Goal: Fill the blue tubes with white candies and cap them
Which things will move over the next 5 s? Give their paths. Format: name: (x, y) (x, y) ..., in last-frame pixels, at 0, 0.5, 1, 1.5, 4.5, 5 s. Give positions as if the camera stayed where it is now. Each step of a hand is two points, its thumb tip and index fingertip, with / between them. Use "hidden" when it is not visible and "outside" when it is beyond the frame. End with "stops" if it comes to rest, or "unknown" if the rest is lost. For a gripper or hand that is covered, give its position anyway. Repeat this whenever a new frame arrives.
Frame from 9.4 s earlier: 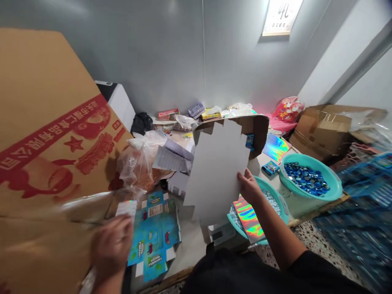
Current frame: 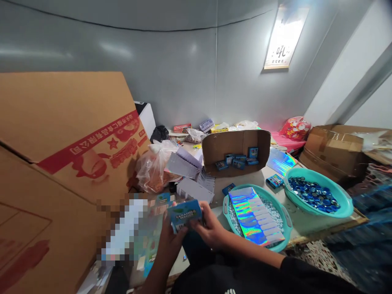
blue and white folding carton: (187, 222) (196, 218) (195, 219) (197, 228) (218, 201) (196, 197)
left hand: (184, 223)/(176, 205) (189, 221)/(186, 209) (190, 222)/(187, 213) (190, 224)/(189, 211) (207, 198)/(210, 199) (188, 203)/(190, 212)
right hand: (192, 221)/(191, 212) (204, 212)/(198, 198) (203, 206)/(200, 219) (198, 236)/(194, 221) unknown

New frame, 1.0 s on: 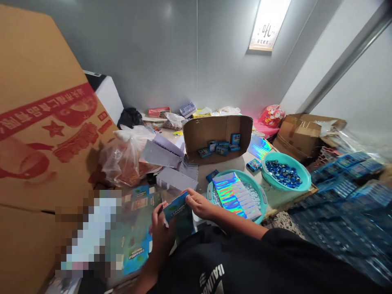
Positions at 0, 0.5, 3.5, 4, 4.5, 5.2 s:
blue and white folding carton: (178, 211) (180, 219) (202, 189) (178, 189) (179, 203) (189, 215)
left hand: (171, 214)/(168, 205) (172, 216)/(171, 202) (190, 188)/(193, 188) (169, 195)/(171, 205) unknown
right hand: (186, 197)/(183, 210) (182, 227)/(177, 212) unknown

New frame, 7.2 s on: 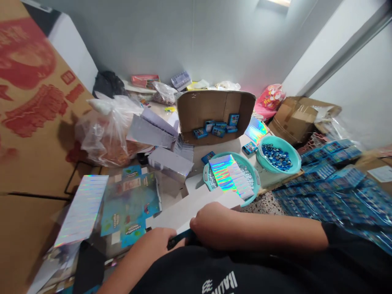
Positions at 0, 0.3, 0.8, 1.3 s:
blue and white folding carton: (187, 214) (182, 209) (167, 190) (168, 224)
left hand: (185, 234)/(172, 250) (182, 229)/(170, 245) (163, 197)/(166, 195) (121, 265)/(106, 234)
right hand: (199, 233)/(200, 230) (193, 229)/(197, 223) (177, 211)/(160, 191) (184, 212)/(176, 199)

